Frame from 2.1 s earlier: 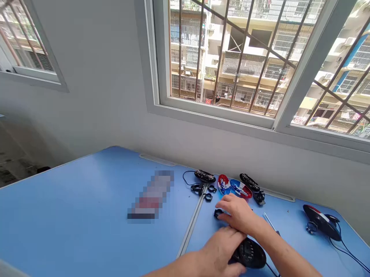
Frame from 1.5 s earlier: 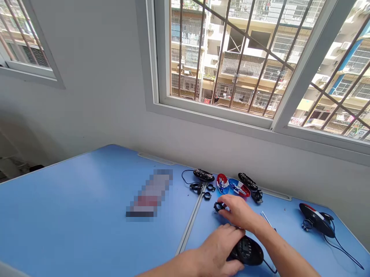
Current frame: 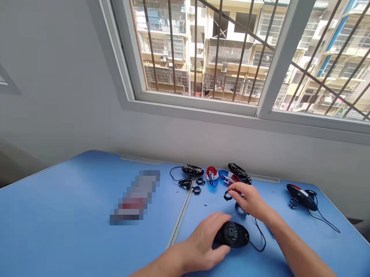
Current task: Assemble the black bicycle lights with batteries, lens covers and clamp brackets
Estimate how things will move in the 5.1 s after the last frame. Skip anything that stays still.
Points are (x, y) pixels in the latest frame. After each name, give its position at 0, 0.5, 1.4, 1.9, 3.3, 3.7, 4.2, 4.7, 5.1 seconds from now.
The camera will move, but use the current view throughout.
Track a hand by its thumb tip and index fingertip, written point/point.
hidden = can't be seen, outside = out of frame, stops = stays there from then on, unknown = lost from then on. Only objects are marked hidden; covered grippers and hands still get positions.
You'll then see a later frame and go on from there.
black oval bicycle light body: (231, 235) (232, 235) (233, 238) (233, 239) (231, 238) (227, 232) (236, 235) stops
black ring clamp bracket: (228, 195) (234, 218) (231, 226) (232, 227) (232, 230) (227, 224) (237, 223) (241, 222) (241, 222)
small metal screw: (205, 205) (205, 205) (205, 205) (205, 205) hidden (232, 199) (246, 229) hidden hidden
left hand: (223, 252)/(234, 222) (227, 245)/(234, 233) (231, 236)/(238, 231) (235, 233)/(239, 237) (228, 239)/(233, 238) (225, 231)/(230, 234) (238, 231)/(241, 232) (244, 229)/(246, 232) (242, 230)/(246, 234)
right hand: (230, 192)/(227, 195) (236, 214)/(234, 219) (233, 228)/(230, 229) (234, 231)/(232, 232) (211, 202)/(208, 207) (234, 198)/(235, 201) (251, 228)/(244, 230) (251, 226)/(243, 229) (248, 224)/(246, 237)

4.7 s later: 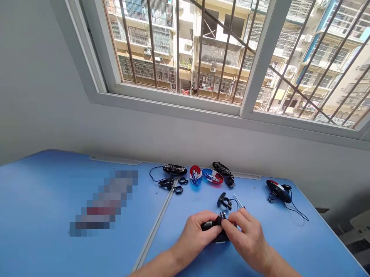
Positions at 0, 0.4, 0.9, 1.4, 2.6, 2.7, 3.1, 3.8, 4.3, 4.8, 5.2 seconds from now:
left hand: (223, 226)/(225, 229) (220, 227)/(225, 230) (219, 229)/(225, 229) stops
right hand: (229, 222)/(221, 225) (226, 221)/(224, 233) (228, 225)/(222, 231) (230, 228)/(222, 234) (228, 231)/(220, 227) (228, 230)/(221, 228) (227, 232)/(218, 233) (228, 236)/(219, 234) (226, 238)/(218, 233) (227, 233)/(220, 232) (228, 232)/(219, 231)

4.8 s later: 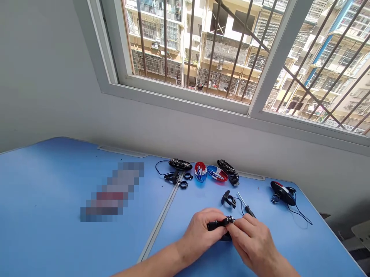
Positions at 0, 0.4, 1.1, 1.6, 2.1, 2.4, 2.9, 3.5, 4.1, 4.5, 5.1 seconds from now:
small metal screw: hidden hidden hidden hidden hidden hidden (229, 216) (229, 218) (228, 224) stops
right hand: (234, 230)/(226, 229) (235, 229)/(225, 228) (236, 231)/(226, 226) (234, 233)/(226, 229) (234, 228)/(226, 228) (236, 228)/(227, 230) (235, 219)/(227, 212) (235, 218)/(227, 216) (235, 220)/(227, 219) (235, 222)/(227, 219) (242, 220)/(235, 209)

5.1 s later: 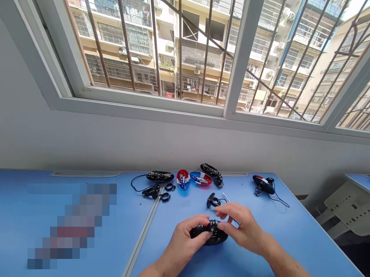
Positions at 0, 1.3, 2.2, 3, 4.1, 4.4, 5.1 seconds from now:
black-handled screwdriver: (227, 199) (233, 226) (222, 225) (214, 218) (217, 210) (217, 206) (215, 207)
right hand: (222, 221)/(215, 211) (247, 229)/(240, 219) (229, 230)/(220, 220) (225, 221)/(210, 210) (219, 211)/(214, 202) (218, 208)/(213, 199) (225, 204)/(212, 197)

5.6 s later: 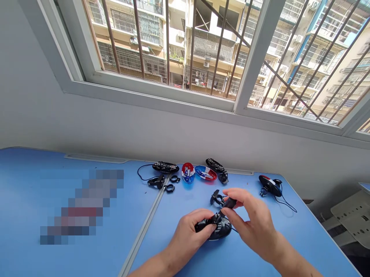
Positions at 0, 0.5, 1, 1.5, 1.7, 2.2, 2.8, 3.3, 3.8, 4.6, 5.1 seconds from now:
black-handled screwdriver: (227, 205) (225, 210) (223, 211) (224, 209) (223, 210) (222, 211) (222, 213) (219, 215) (219, 216) (221, 215) (220, 218)
left hand: (213, 225)/(219, 228) (214, 224)/(219, 228) (215, 225)/(220, 229) (214, 223)/(219, 229) (214, 225)/(218, 229) (214, 227)/(220, 227) (214, 230)/(221, 228) (213, 230)/(220, 229) (215, 229)/(220, 231) (215, 234)/(222, 228) (218, 229)/(221, 229)
right hand: (228, 208)/(226, 198) (223, 212)/(221, 203) (232, 211)/(221, 202) (227, 215)/(220, 201) (228, 213)/(221, 201) (226, 216)/(219, 200) (225, 216)/(221, 205) (227, 216)/(214, 202) (226, 218)/(214, 207) (225, 218)/(217, 204) (226, 220)/(215, 209)

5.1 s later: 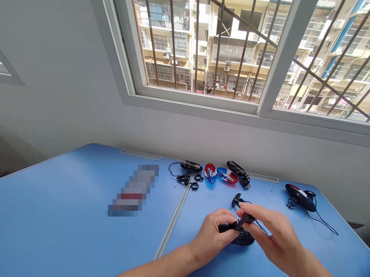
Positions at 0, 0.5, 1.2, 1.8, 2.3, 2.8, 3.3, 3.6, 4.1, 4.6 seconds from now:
black oval bicycle light body: (239, 235) (239, 235) (239, 234) (239, 235) (239, 235) (239, 234) (239, 234) (240, 233) (237, 229) (230, 219)
black ring clamp bracket: (238, 225) (237, 225) (237, 225) (237, 225) (237, 224) (238, 224) (237, 224) (237, 224) (236, 220) (231, 208)
black-handled screwdriver: (246, 219) (245, 220) (246, 221) (246, 221) (246, 219) (249, 218) (249, 219) (248, 219) (252, 210) (279, 200)
left hand: (241, 231)/(244, 232) (243, 230)/(246, 232) (239, 231)/(244, 232) (241, 231)/(245, 233) (242, 230)/(246, 233) (238, 230)/(246, 231) (239, 228)/(245, 232) (240, 228)/(244, 232) (233, 240)/(240, 231) (230, 227)/(235, 211)
right hand: (251, 222)/(240, 209) (248, 224)/(240, 211) (254, 224)/(242, 211) (253, 224)/(242, 209) (251, 223)/(241, 206) (256, 221)/(245, 210) (253, 220)/(243, 212) (250, 219)/(241, 214) (256, 214)/(249, 203) (288, 192)/(294, 182)

